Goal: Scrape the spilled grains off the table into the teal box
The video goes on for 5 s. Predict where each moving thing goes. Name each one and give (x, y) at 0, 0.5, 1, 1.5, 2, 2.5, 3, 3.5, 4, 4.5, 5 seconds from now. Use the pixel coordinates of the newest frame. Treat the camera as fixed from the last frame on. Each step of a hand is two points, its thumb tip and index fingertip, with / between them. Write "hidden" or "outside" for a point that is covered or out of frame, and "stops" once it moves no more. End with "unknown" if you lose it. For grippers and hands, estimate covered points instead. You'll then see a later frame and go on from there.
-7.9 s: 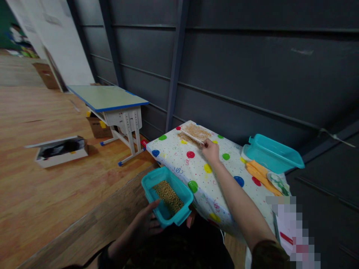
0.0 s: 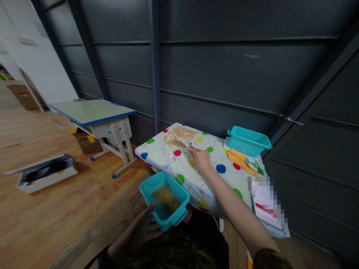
white slotted plastic scraper: (184, 143) (191, 142) (204, 143) (215, 173) (191, 154) (186, 147) (177, 142) (176, 142) stops
left hand: (156, 209)/(156, 203) (159, 206)/(164, 212) (161, 208)/(164, 210) (161, 206)/(164, 211) (157, 203)/(161, 208) (155, 202)/(158, 207) (158, 202)/(162, 207) (157, 202)/(161, 208) (156, 200)/(160, 205) stops
right hand: (191, 151)/(190, 148) (196, 152)/(195, 149) (209, 145)/(209, 151) (219, 175)/(216, 180) (193, 157)/(191, 161) (187, 149)/(186, 154) (183, 145)/(185, 149) (182, 145)/(184, 150) (182, 144)/(185, 148) (181, 144)/(182, 147) (177, 142)/(183, 148)

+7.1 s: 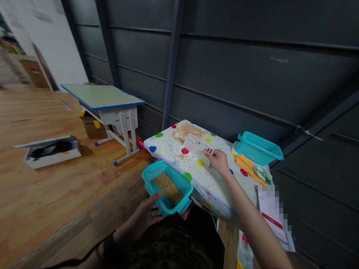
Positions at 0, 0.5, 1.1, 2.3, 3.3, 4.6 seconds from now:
white slotted plastic scraper: (197, 149) (188, 154) (199, 166) (195, 168) (195, 162) (188, 164)
right hand: (203, 148)/(209, 158) (194, 155)/(199, 165) (204, 169)/(205, 180) (201, 175)/(201, 185) (201, 167)/(199, 173) (197, 166)/(200, 178)

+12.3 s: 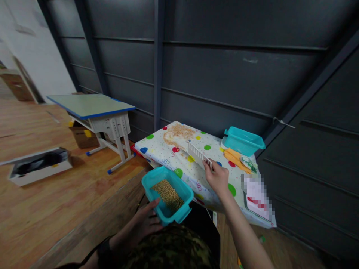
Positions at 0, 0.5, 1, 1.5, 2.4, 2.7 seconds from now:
teal plastic box with beans: (167, 194) (164, 190) (165, 190) (164, 189) (162, 187) (161, 186)
white slotted plastic scraper: (199, 156) (196, 168) (189, 169) (182, 173) (185, 168) (178, 174)
left hand: (160, 199)/(162, 202) (157, 197)/(159, 200) (159, 194)/(162, 197) (159, 195)/(161, 197) (156, 193)/(160, 196) (154, 194)/(159, 195)
right hand: (206, 162)/(204, 160) (207, 175)/(203, 170) (203, 177)/(197, 173) (195, 183)/(188, 180) (193, 173)/(190, 176) (188, 186)/(183, 183)

